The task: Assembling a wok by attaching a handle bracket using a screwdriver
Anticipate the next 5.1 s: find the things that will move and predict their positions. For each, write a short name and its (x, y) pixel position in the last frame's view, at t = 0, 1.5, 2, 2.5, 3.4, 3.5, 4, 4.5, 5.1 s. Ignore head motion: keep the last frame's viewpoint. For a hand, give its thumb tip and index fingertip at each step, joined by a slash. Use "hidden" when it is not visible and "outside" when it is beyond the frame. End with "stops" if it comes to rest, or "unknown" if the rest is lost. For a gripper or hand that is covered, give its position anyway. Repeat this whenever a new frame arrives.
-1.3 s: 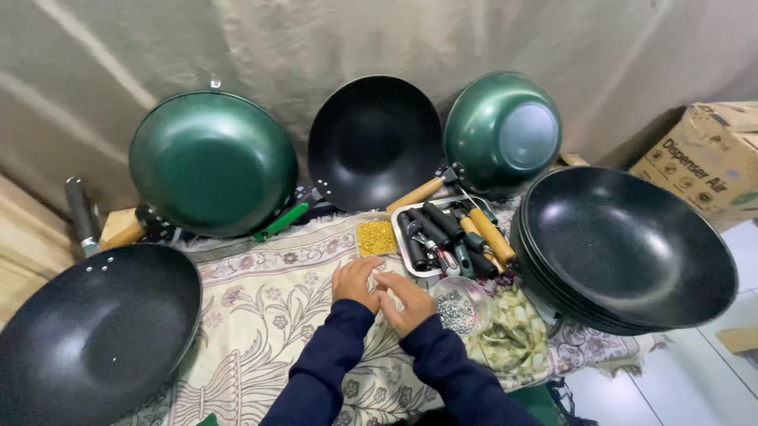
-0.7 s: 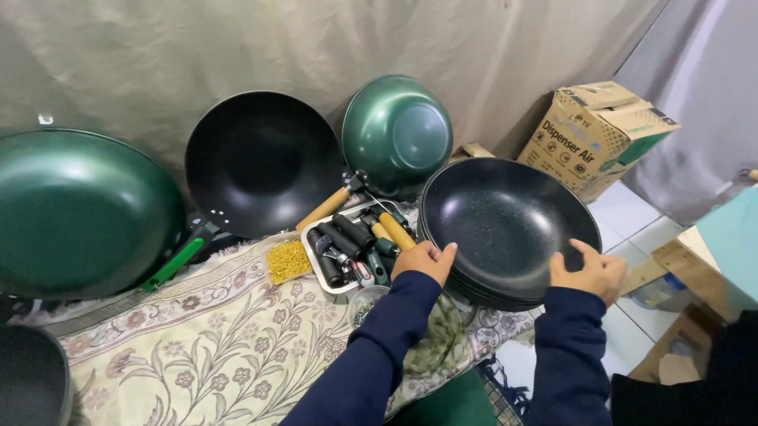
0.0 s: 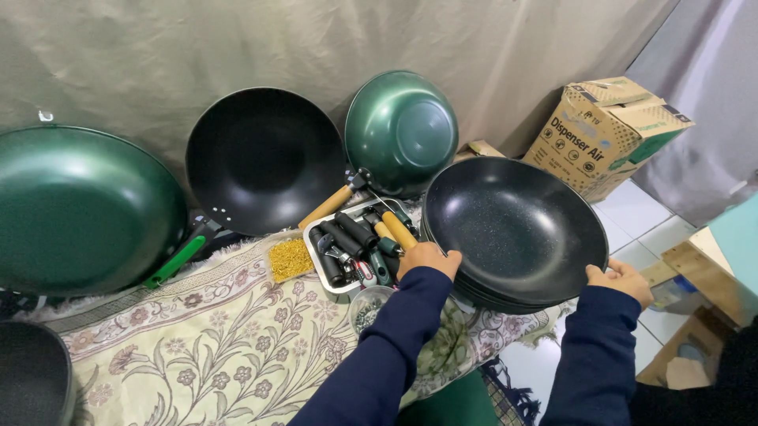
green wok with black speckled interior: (515, 230) (247, 355) (233, 373) (239, 372) (232, 374) (232, 376) (220, 386) (211, 387) (212, 384)
left hand: (451, 251)/(443, 264) (130, 350)/(115, 368) (138, 346)/(125, 360) (145, 343)/(147, 320) (214, 301)/(197, 279) (221, 302)/(210, 280) (253, 303)/(235, 275) (303, 306)/(292, 289) (337, 267)/(324, 249)
right hand: (592, 267)/(604, 263) (353, 294)/(363, 295) (335, 350)/(355, 359) (309, 308)/(308, 280) (293, 357)/(295, 305) (295, 340)/(295, 298) (300, 342)/(290, 312) (312, 336)/(297, 303) (346, 272)/(339, 251)

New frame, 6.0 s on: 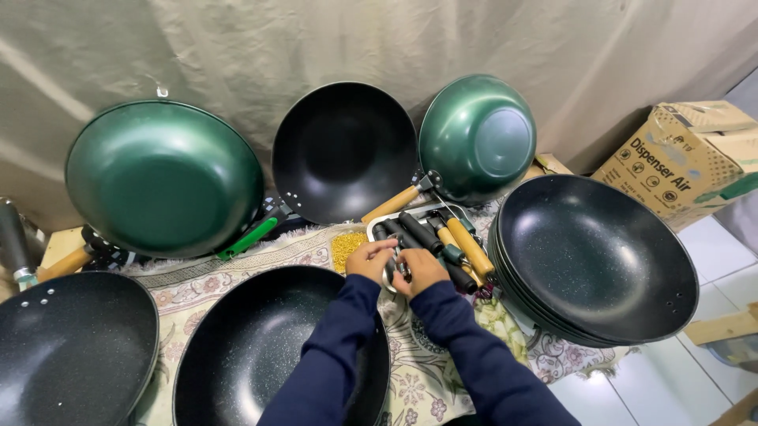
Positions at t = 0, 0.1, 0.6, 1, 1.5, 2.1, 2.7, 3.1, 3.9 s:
metal handle bracket: (397, 264) (396, 267) (349, 330) (331, 323) (334, 326) (353, 328) (394, 300) (404, 270) (349, 234)
left hand: (393, 252)/(395, 242) (386, 260)/(393, 245) (334, 339)/(338, 309) (334, 338)/(346, 335) (336, 346)/(323, 300) (343, 344)/(334, 309) (394, 377)/(373, 335) (361, 372)/(357, 321) (243, 351)/(235, 361)
right hand: (396, 273)/(401, 262) (388, 278)/(397, 265) (365, 326)/(359, 323) (351, 319)/(347, 305) (348, 337)/(343, 317) (360, 332)/(358, 329) (394, 307)/(393, 304) (401, 277)/(398, 275) (346, 236)/(344, 237)

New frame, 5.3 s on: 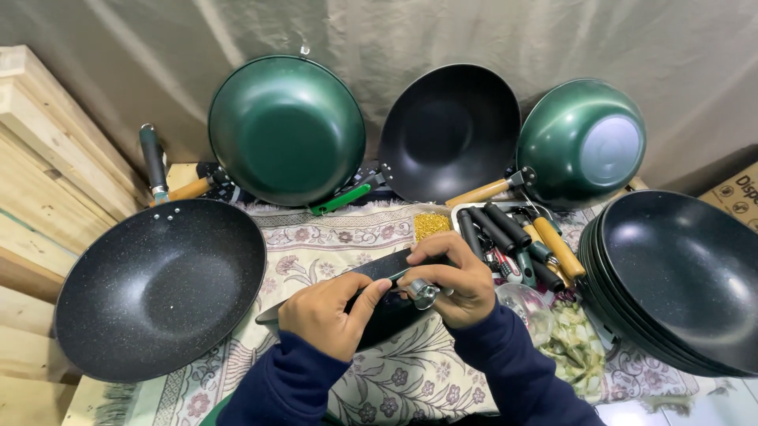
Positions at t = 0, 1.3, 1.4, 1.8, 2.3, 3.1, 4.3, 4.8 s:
green wok with black speckled interior: (361, 305) (363, 303) (364, 302) (361, 295) stops
metal handle bracket: (419, 290) (402, 288) stops
left hand: (383, 281)/(369, 293) (389, 312)/(367, 302) stops
right hand: (407, 284)/(402, 281) (404, 276)/(399, 273) (405, 276)/(400, 273) (405, 276)/(400, 275) (406, 276)/(399, 276) (406, 278)/(397, 278) (402, 281)/(398, 279) (410, 306)/(405, 266)

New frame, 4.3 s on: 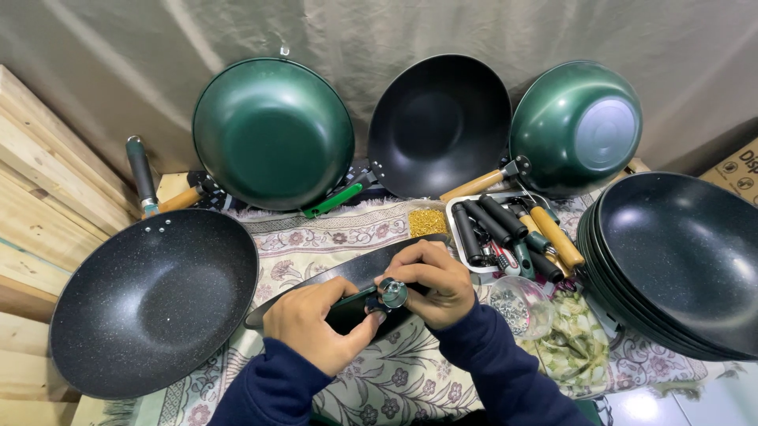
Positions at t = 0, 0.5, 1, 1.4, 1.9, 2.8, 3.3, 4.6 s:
left hand: (374, 311)/(352, 309) (375, 312)/(351, 309) (375, 313)/(352, 310) (376, 313)/(353, 310) (368, 315)/(352, 309) (362, 300)/(352, 306) (368, 317)/(354, 308) (378, 314)/(362, 309)
right hand: (387, 285)/(383, 282) (398, 309)/(391, 268) (395, 305)/(391, 279) (395, 302)/(396, 284) (394, 301)/(396, 286) (395, 301)/(397, 284) (398, 302)/(395, 284) (396, 309)/(396, 291)

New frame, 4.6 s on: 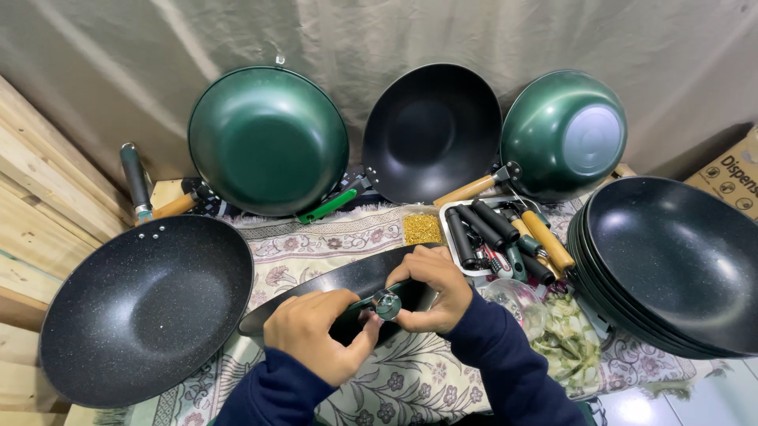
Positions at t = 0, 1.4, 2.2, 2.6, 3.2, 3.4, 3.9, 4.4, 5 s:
green wok with black speckled interior: (346, 298) (379, 287) (379, 283) (376, 283) (371, 285) (372, 284) (349, 304) (342, 309) (343, 311)
metal handle bracket: (383, 305) (365, 288) (367, 288) (368, 288) (370, 289) (372, 289) (384, 299) (387, 301) (393, 303)
left hand: (374, 316)/(358, 311) (363, 300)/(344, 302) (366, 299)/(347, 305) (366, 299)/(343, 305) (369, 298)/(346, 305) (368, 300)/(345, 305) (375, 309)/(357, 310) (375, 311)/(360, 309) (378, 313)/(367, 304)
right hand: (391, 311)/(391, 293) (498, 304)/(488, 293) (492, 305)/(493, 302) (493, 303)/(496, 301) (500, 305)/(508, 301) (495, 285)/(500, 282) (369, 271)/(364, 264) (361, 289)/(350, 288) (367, 296)/(355, 298)

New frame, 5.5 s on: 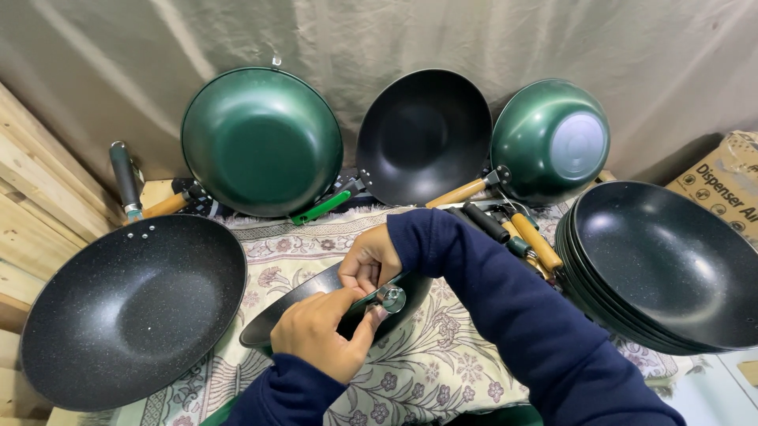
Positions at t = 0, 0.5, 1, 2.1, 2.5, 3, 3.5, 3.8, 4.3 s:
green wok with black speckled interior: (340, 306) (340, 304) (341, 292) (341, 297) (345, 291) (353, 291) (358, 277) (357, 270) (359, 267)
metal handle bracket: (390, 299) (388, 298) (388, 295) (385, 326) (386, 320) (393, 325) (368, 299) (364, 293) (364, 293)
left hand: (376, 309)/(363, 302) (375, 306)/(359, 306) (368, 314)/(355, 303) (379, 344)/(353, 352) (378, 336)/(362, 343) (382, 337)/(359, 351) (370, 315)/(344, 334) (369, 306)/(343, 329) (369, 305)/(346, 330)
right hand: (360, 295)/(349, 298) (385, 280)/(340, 277) (406, 295)/(342, 281) (403, 314)/(349, 305) (405, 309)/(361, 308) (411, 302)/(373, 310) (475, 269)/(475, 257) (492, 302)/(491, 299) (496, 306)/(486, 304)

